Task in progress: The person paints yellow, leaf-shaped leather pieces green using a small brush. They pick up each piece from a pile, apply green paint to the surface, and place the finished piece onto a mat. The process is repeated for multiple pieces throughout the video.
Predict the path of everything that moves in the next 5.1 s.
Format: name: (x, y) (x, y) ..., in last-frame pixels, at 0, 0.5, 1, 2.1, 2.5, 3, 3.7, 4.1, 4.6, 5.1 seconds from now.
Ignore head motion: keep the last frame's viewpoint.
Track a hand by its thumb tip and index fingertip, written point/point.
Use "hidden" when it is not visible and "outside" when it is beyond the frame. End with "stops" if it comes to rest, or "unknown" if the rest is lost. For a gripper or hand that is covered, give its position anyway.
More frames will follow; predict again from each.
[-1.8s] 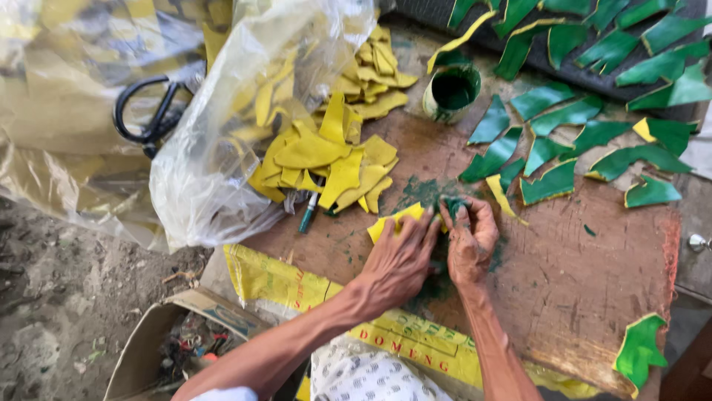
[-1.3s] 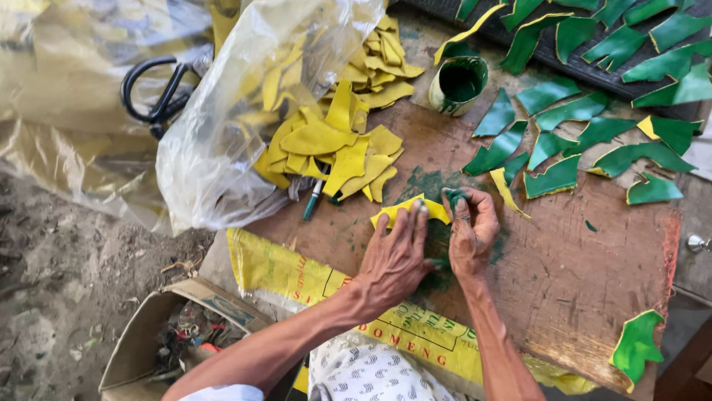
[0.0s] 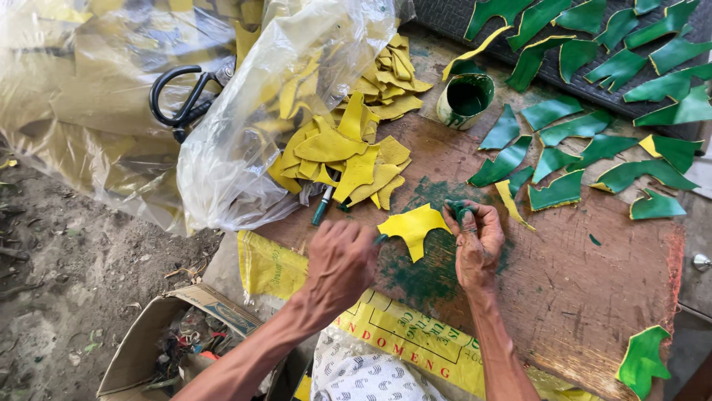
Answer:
three-pronged leather piece: (414, 226) (414, 223) (418, 225) (409, 225) (414, 231) (413, 236) (409, 239) (410, 249) stops
small green paint dauber: (458, 209) (455, 208) (456, 210) (411, 234) (431, 260) (420, 241) (409, 253) (414, 226) (410, 216) (409, 213)
left hand: (374, 250)/(364, 245) (415, 272)/(411, 233) (384, 244)/(386, 219) (392, 227)/(385, 210) (391, 227)/(390, 211) (389, 225)/(394, 219) (397, 276)/(395, 246) (399, 277)/(395, 247) (403, 279)/(403, 260) (399, 276)/(403, 259)
right hand: (466, 213)/(466, 206) (465, 211)/(465, 205) (464, 211)/(464, 205) (409, 250)/(412, 246) (429, 257)/(426, 253) (422, 244)/(427, 240) (410, 259)/(416, 250) (412, 229)/(421, 221) (405, 220)/(413, 214) (403, 216)/(413, 213)

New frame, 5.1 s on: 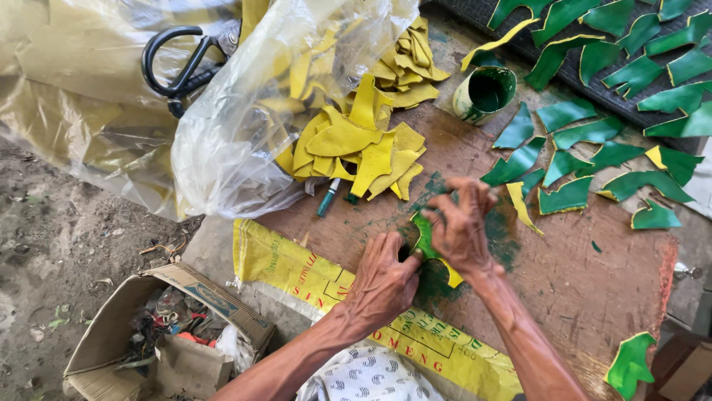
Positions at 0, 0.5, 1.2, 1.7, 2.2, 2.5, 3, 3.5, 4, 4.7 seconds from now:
three-pronged leather piece: (428, 242) (438, 246) (438, 245) (444, 250) stops
small green paint dauber: (426, 209) (441, 222) (455, 243) (471, 273) (497, 252) (452, 231) (481, 275) (450, 235) (475, 263) (456, 257)
left hand: (414, 273)/(419, 256) (416, 276)/(422, 258) (415, 276)/(419, 262) (415, 277)/(420, 261) (418, 277)/(419, 261) (418, 256)/(433, 232) (418, 260)/(433, 230) stops
right hand: (420, 211)/(430, 209) (442, 224)/(441, 219) (456, 252)/(457, 253) (481, 273)/(471, 269) (503, 257)/(508, 250) (457, 234)/(453, 230) (488, 269)/(477, 268) (452, 235)/(451, 231) (479, 264)/(483, 264) (458, 259)/(459, 256)

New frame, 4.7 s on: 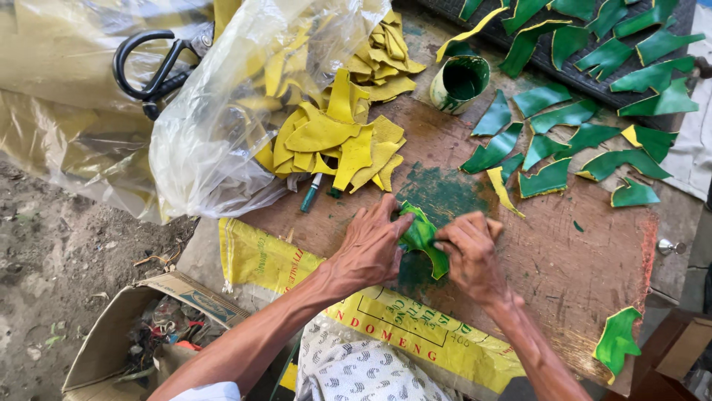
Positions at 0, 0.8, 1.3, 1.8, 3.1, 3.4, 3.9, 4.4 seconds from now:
three-pronged leather piece: (423, 236) (429, 240) (425, 227) (429, 226) (427, 231) (426, 219) (422, 218) (423, 233)
small green paint dauber: (436, 243) (475, 296) (451, 251) (445, 248) (449, 212) (401, 253) (409, 248) (440, 214)
left hand: (396, 252)/(412, 213) (400, 218)/(435, 194) (407, 263)/(401, 228) (411, 265)/(407, 233) (408, 265)/(402, 222) (399, 263)/(387, 210) (403, 264)/(387, 207) (403, 268)/(389, 210)
right hand: (439, 245)/(439, 242) (478, 299)/(482, 296) (449, 251)/(455, 248) (446, 251)/(450, 247) (448, 211)/(453, 208) (402, 254)/(405, 250) (412, 246)/(410, 244) (436, 205)/(441, 213)

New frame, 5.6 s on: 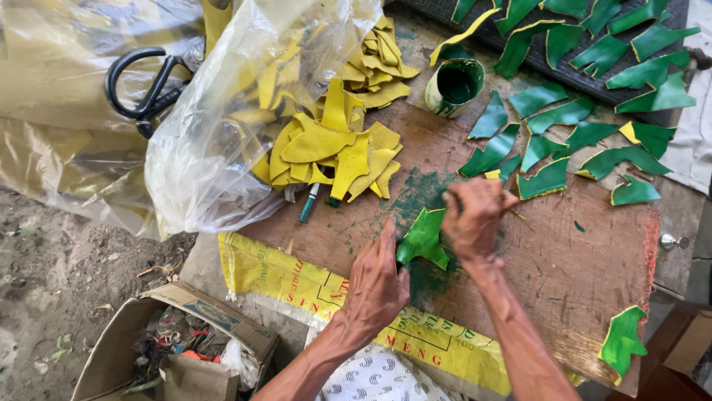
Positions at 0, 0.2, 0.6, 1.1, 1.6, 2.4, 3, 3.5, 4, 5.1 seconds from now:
three-pronged leather piece: (424, 236) (416, 240) (422, 238) (420, 222) (413, 230) (426, 234) (429, 229) (422, 228) (497, 249) (620, 279)
small green paint dauber: (448, 195) (425, 223) (436, 199) (407, 250) (415, 241) (452, 273) (401, 263) (445, 287) (636, 338) (635, 361)
left hand: (404, 271)/(387, 216) (404, 271)/(388, 214) (404, 271)/(387, 216) (396, 266)/(388, 207) (398, 266)/(386, 206) (401, 263)/(401, 217) (420, 211)/(425, 204) (405, 205)/(425, 195) (470, 269)/(492, 216) (568, 248)/(548, 253)
right hand: (444, 188)/(448, 188) (423, 225)/(427, 221) (433, 200)/(436, 196) (419, 251)/(411, 247) (413, 243)/(414, 238) (457, 273)/(452, 270) (400, 264)/(402, 262) (449, 288)/(448, 284) (634, 335)/(643, 342) (635, 366)/(641, 363)

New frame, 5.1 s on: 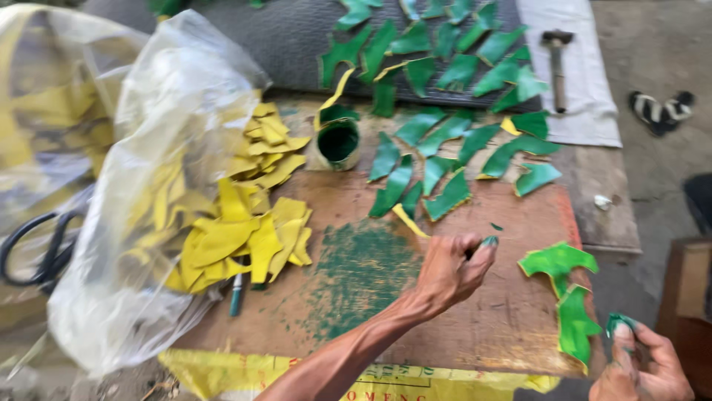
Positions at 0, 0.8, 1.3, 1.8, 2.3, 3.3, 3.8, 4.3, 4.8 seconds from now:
yellow leaf-shaped leather piece: (219, 242) (219, 242) (213, 240) (218, 238) (211, 232) (337, 294) (329, 295) (342, 307) (333, 302)
small green paint dauber: (619, 325) (475, 301) (430, 285) (261, 259) (261, 263) (348, 251) stops
left hand: (488, 250)/(477, 259) (375, 266)/(374, 242) (217, 271)/(214, 242) (212, 264)/(209, 249) (189, 247)/(196, 244) (352, 361)/(349, 307) (374, 349)/(347, 291) (342, 339)/(296, 302) (380, 370)/(353, 305)
right hand: (620, 330)/(625, 325) (476, 303)/(482, 299) (434, 289)/(436, 282) (262, 261)/(263, 255) (263, 265)/(263, 259) (353, 251)/(352, 242) stops

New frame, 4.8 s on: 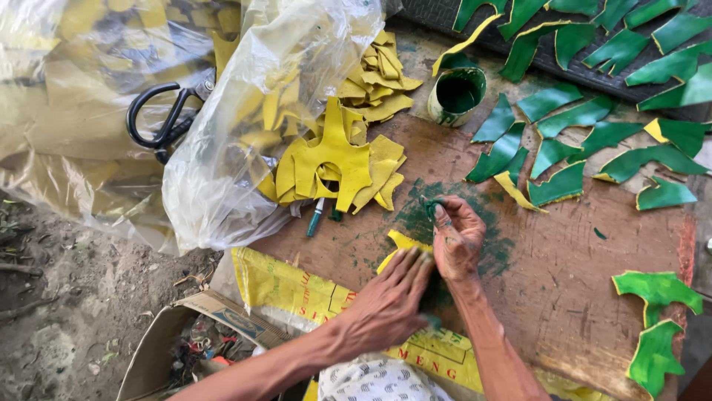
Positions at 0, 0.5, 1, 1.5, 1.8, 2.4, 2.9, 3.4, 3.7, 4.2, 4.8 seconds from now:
yellow leaf-shaped leather piece: (404, 247) (398, 238) (408, 258) (408, 258) (413, 258) (411, 256) (411, 265) (412, 265) (412, 266) (413, 265) (409, 254)
small green paint dauber: (435, 208) (432, 210) (435, 208) (437, 206) (466, 197) (448, 215) (505, 94) (464, 99) (468, 105) (457, 100) (480, 98)
left hand: (432, 325)/(424, 257) (431, 315)/(423, 250) (397, 359)/(378, 301) (379, 282)/(373, 250) (387, 259)/(397, 238) (377, 260)/(377, 228) (374, 267)/(377, 236) (376, 269)/(375, 239) (376, 271)/(377, 238) (376, 272)/(377, 238) (373, 259)/(373, 231)
right hand: (437, 209)/(439, 202) (434, 212)/(438, 205) (436, 210)/(440, 204) (440, 205)/(443, 199) (478, 197)/(482, 191) (440, 226)/(436, 224) (503, 105)/(508, 94) (469, 103)/(464, 93) (473, 107)/(466, 95) (459, 108)/(464, 98) (484, 112)/(486, 104)

